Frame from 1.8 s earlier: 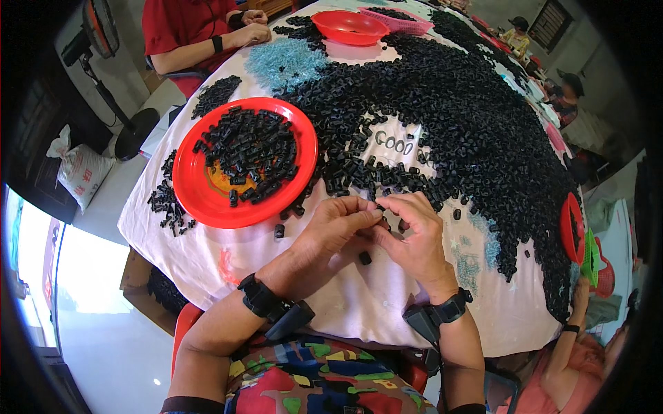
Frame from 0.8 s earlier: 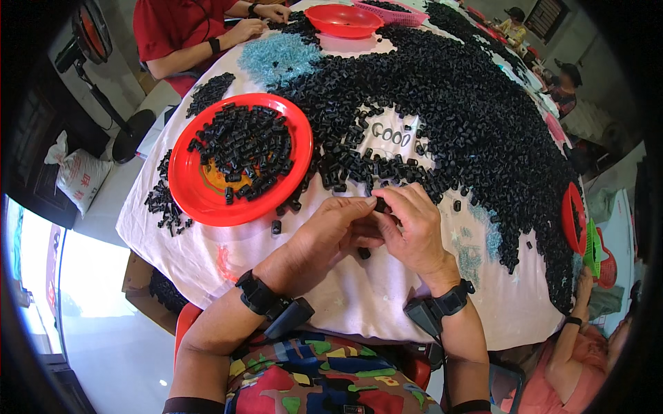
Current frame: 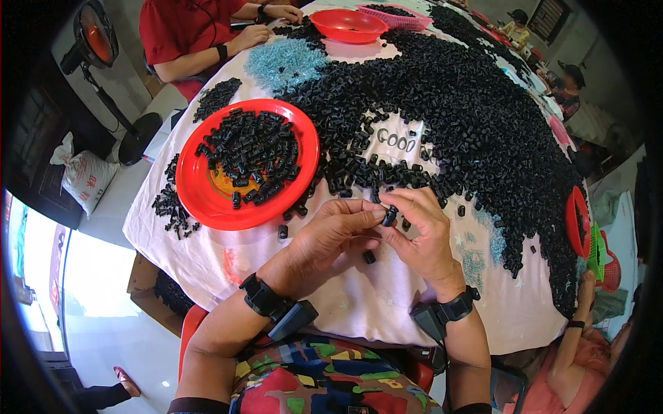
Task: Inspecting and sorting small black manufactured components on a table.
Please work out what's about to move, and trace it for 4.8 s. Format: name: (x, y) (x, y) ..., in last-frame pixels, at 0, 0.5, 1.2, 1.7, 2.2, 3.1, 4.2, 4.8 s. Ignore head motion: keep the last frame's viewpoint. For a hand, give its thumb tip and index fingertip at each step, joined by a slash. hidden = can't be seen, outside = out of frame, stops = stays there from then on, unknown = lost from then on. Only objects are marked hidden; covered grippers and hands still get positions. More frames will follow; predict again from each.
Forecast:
left hand: (380, 209)/(391, 218) (374, 207)/(383, 218) outside/(541, 411) (378, 225)/(383, 211) (357, 223)/(358, 212) (394, 227)/(398, 220) (388, 208)/(380, 215) (389, 202)/(383, 223)
right hand: (381, 225)/(385, 194) (383, 227)/(387, 195) (420, 203)/(421, 204) (425, 222)/(430, 221) (432, 217)/(437, 217) (400, 220)/(401, 224) (396, 216)/(394, 213) (401, 224)/(404, 213)

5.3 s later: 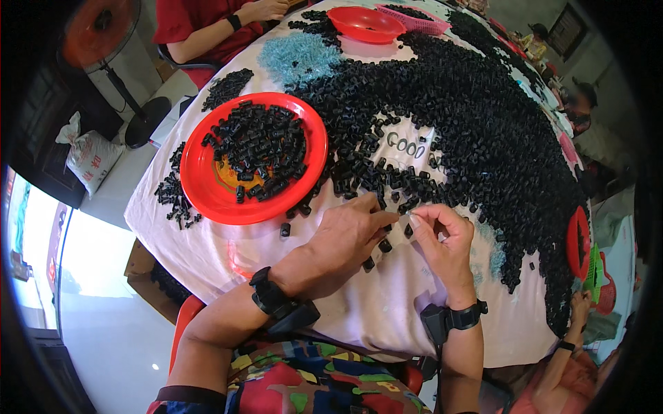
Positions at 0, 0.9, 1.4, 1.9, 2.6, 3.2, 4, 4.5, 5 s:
small black plastic cap: hidden hidden hidden hidden hidden (397, 199) (406, 208) (404, 211) (398, 213)
left hand: (383, 233)/(389, 219) (392, 213)/(397, 216) (387, 210)/(397, 218) (389, 213)/(398, 218) (389, 215)/(399, 217) (361, 183)/(369, 189) (384, 210)/(389, 209) (385, 216)/(390, 214) (389, 217)/(391, 213)
right hand: (413, 218)/(413, 218) (405, 228)/(406, 223) (408, 225)/(402, 207) (406, 223)/(405, 215) (410, 222)/(408, 212) (404, 209)/(403, 193) (407, 210)/(402, 196) (406, 214)/(403, 201) (403, 217)/(399, 202)

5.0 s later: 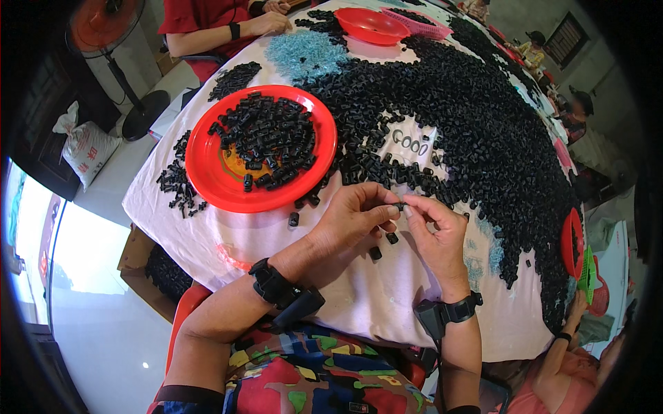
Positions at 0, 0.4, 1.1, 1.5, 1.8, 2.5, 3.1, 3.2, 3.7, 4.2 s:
left hand: (396, 209)/(397, 206) (396, 216)/(395, 214) (389, 212)/(392, 212) (395, 206)/(398, 210) (399, 209)/(403, 213) (398, 214)/(409, 229) (397, 202)/(412, 221) (397, 205)/(411, 222) (393, 201)/(406, 219) (314, 142)/(331, 143)
right hand: (409, 210)/(405, 196) (408, 215)/(405, 205) (402, 213)/(399, 201) (393, 222)/(396, 193) (392, 225)/(395, 196) (396, 226)/(398, 200) (394, 220)/(403, 195) (391, 222)/(400, 195) (394, 219)/(405, 197) (428, 247)/(440, 245)

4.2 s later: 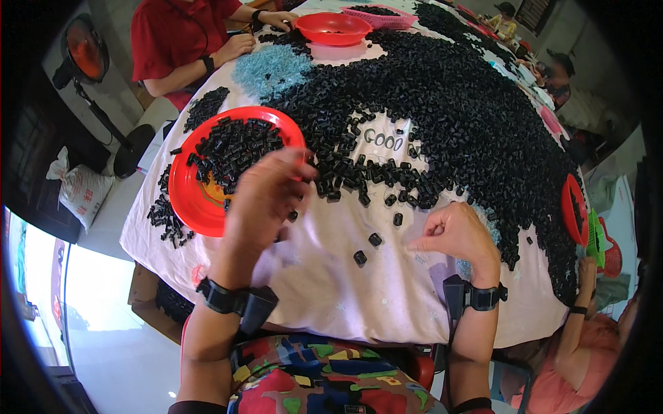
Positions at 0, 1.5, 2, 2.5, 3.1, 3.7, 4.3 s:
black plastic housing: (375, 239) (381, 215) (381, 217) (380, 213) (376, 211) (380, 212) (342, 183)
left hand: (282, 158)/(301, 155) (374, 214)/(384, 214) (371, 213)/(384, 211) (373, 215)/(383, 212) (366, 213)/(378, 210) (374, 216)/(381, 209) (334, 185)/(342, 178)
right hand: (418, 242)/(431, 238) (392, 212)/(388, 201) (391, 214)/(381, 202) (388, 211)/(381, 200) (389, 211)/(380, 198) (392, 211)/(388, 202) (402, 205)/(395, 193)

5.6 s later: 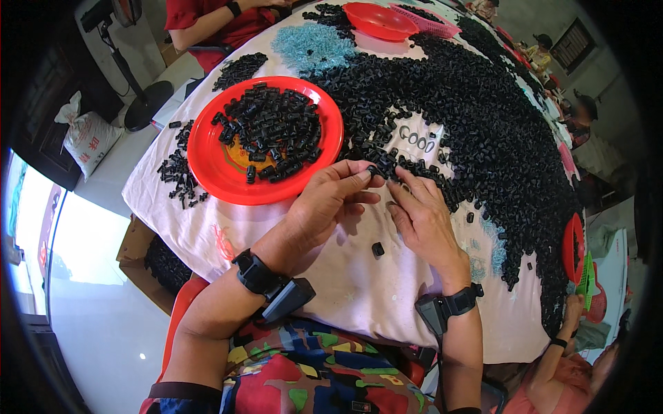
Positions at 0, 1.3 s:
black plastic housing: (372, 171) (390, 201)
left hand: (366, 172)/(372, 169) (386, 203)/(389, 203)

